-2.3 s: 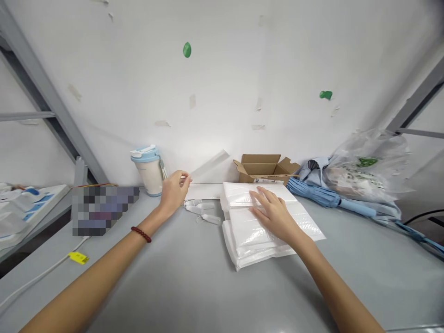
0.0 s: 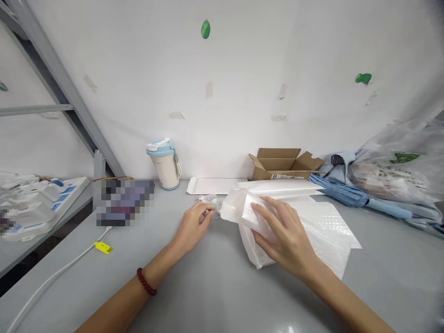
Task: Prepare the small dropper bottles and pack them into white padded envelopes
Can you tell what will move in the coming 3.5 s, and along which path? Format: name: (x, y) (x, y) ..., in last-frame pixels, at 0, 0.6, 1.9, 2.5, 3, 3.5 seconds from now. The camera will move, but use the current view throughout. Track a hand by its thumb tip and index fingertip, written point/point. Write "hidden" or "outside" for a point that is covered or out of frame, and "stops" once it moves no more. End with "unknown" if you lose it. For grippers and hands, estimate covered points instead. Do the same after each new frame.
white padded envelope: (283, 231) (285, 228) (280, 239) (280, 240) (276, 243) (272, 248)
small clear dropper bottle: (210, 214) (215, 212) (211, 206) (222, 212) hidden hidden
left hand: (214, 211)/(218, 213) (216, 214)/(218, 218) (207, 211)/(212, 205) (215, 218)/(228, 213) (211, 209)/(217, 211) (234, 229)/(233, 233)
right hand: (260, 226)/(252, 205) (260, 224)/(257, 202) (253, 232)/(249, 208) (251, 235)/(248, 208) (250, 240)/(244, 212) (251, 246)/(240, 219)

